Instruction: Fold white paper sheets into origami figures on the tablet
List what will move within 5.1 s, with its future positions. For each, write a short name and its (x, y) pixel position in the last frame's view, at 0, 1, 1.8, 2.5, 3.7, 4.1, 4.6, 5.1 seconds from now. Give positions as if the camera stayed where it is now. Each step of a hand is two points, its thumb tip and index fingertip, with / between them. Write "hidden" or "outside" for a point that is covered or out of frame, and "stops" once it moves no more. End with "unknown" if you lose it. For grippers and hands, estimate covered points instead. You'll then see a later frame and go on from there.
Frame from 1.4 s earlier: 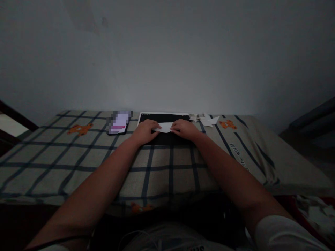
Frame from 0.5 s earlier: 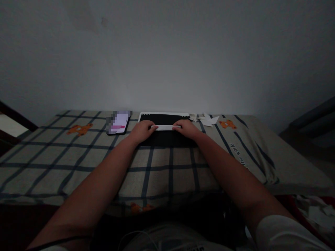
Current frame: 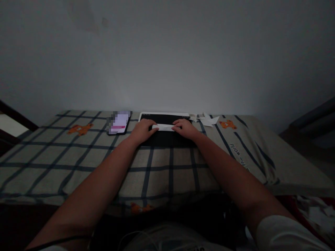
white paper sheet: (164, 128) (165, 125) (165, 125) (160, 121) (166, 133) stops
left hand: (158, 129)/(158, 126) (158, 125)/(157, 126) (159, 128)/(157, 128) (162, 120)/(162, 121) (165, 122)/(166, 123) stops
right hand: (172, 128)/(172, 130) (175, 125)/(175, 125) (176, 123)/(175, 118) (170, 118)/(171, 116) (168, 119)/(169, 123) stops

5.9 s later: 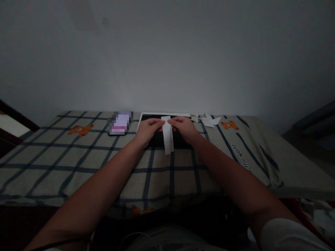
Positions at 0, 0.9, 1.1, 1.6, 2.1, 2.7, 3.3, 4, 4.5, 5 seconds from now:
white paper sheet: (167, 135) (169, 135) (171, 132) (168, 130) (169, 128) (168, 126) (167, 123) (165, 121) (166, 118) (164, 117)

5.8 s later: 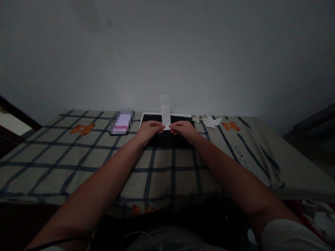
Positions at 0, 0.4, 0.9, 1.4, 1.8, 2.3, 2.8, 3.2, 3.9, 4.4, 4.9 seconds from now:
white paper sheet: (165, 113) (163, 115) (167, 125) (168, 129) (169, 132) (169, 135) (169, 137) (169, 130) (168, 129) (166, 123) (166, 122)
left hand: (167, 127)/(164, 126) (164, 122)/(163, 120) (168, 128)/(167, 128) (168, 127)/(166, 127) (168, 127)/(167, 128) (167, 126)/(166, 126) (167, 126)/(166, 127) (165, 123)/(166, 122) (167, 124)/(166, 120) (166, 124)/(163, 121) (163, 121)/(162, 122)
right hand: (170, 127)/(169, 128) (168, 129)/(168, 131) (170, 125)/(169, 127) (170, 124)/(170, 126) (170, 124)/(170, 126) (170, 124)/(170, 125) (172, 120)/(171, 125) (170, 124)/(169, 126) (169, 125)/(167, 123) (171, 123)/(172, 122) (173, 121)/(173, 124)

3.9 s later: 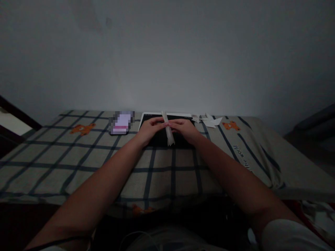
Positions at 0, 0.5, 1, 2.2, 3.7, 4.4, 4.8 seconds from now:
white paper sheet: (168, 129) (166, 123) (166, 122) (166, 115) (166, 125) (168, 124) (166, 126)
left hand: (167, 124)/(166, 120) (166, 124)/(163, 120) (163, 121)/(162, 122) (163, 122)/(157, 116) (164, 123)/(161, 124) (165, 125)/(161, 125) (163, 122)/(161, 121)
right hand: (169, 125)/(167, 123) (171, 123)/(172, 122) (173, 121)/(173, 124) (172, 122)/(173, 122) (174, 121)/(174, 123) (173, 122)/(173, 124) (171, 125)/(170, 126)

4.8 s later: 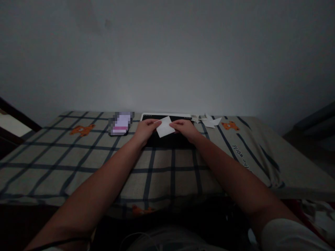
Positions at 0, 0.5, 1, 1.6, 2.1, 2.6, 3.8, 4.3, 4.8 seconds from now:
white paper sheet: (165, 126) (164, 130) (162, 131) (165, 132) (165, 134) (164, 127) stops

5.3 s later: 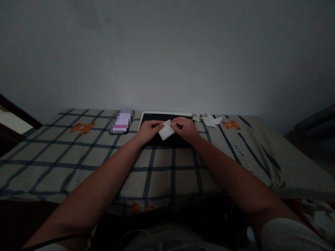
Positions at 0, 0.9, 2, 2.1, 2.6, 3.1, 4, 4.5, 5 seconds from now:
white paper sheet: (166, 130) (166, 131) (168, 133) (168, 133) (168, 134) (167, 137) (169, 134) (164, 123) (165, 122)
left hand: (165, 126)/(166, 123) (164, 126)/(165, 124) (166, 128)/(168, 127) (166, 128)/(168, 127) (166, 128)/(167, 128) (166, 128)/(166, 130) (165, 129)/(167, 130) (158, 122)/(158, 118) (158, 123)/(161, 122)

